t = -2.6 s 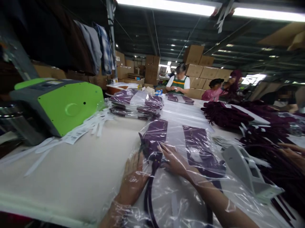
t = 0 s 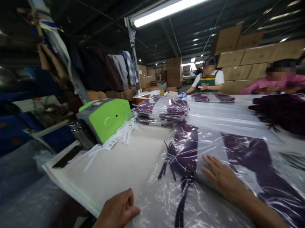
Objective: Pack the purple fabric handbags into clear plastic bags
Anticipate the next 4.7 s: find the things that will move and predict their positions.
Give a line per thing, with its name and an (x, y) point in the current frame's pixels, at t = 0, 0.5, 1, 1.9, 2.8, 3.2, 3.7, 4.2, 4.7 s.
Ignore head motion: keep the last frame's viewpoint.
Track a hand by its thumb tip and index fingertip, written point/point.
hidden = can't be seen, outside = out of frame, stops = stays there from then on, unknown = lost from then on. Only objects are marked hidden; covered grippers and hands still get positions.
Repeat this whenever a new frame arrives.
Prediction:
white barcode label strip: hidden (108, 142) (112, 140) (119, 137) (187, 193) (184, 200) (184, 218) (184, 197) (180, 197)
left hand: (133, 209)/(131, 207) (117, 185)/(117, 188) (113, 146)/(108, 146) (118, 144)/(115, 137) (185, 192)/(184, 187) (181, 186)/(181, 191) (190, 195)/(192, 196) (185, 193)/(187, 197) (177, 191)/(179, 193)
right hand: (198, 169)/(199, 156) (185, 170)/(179, 164) (186, 170)/(179, 162) (184, 162)/(184, 150) (189, 182)/(187, 180) (190, 184)/(191, 189) (188, 206)/(189, 201) (189, 194)/(191, 191) (193, 187)/(186, 202)

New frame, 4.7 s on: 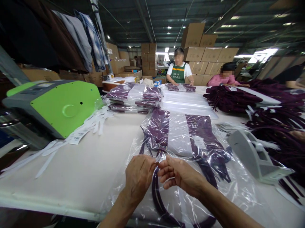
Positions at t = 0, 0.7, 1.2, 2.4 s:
white barcode label strip: (156, 165) (157, 170) (158, 173) (160, 174)
left hand: (154, 163)/(156, 164) (155, 162)/(156, 166) (159, 168)/(155, 176) (162, 168)/(162, 171)
right hand: (166, 156)/(161, 169) (162, 165)/(164, 172) (161, 172)/(163, 173) (166, 168)/(163, 172)

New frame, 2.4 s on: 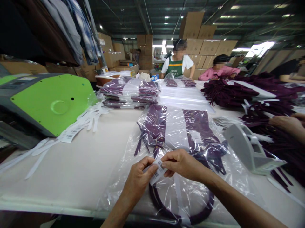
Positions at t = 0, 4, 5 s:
right hand: (163, 164)/(160, 168) (161, 131)/(158, 133) (188, 153)/(184, 147)

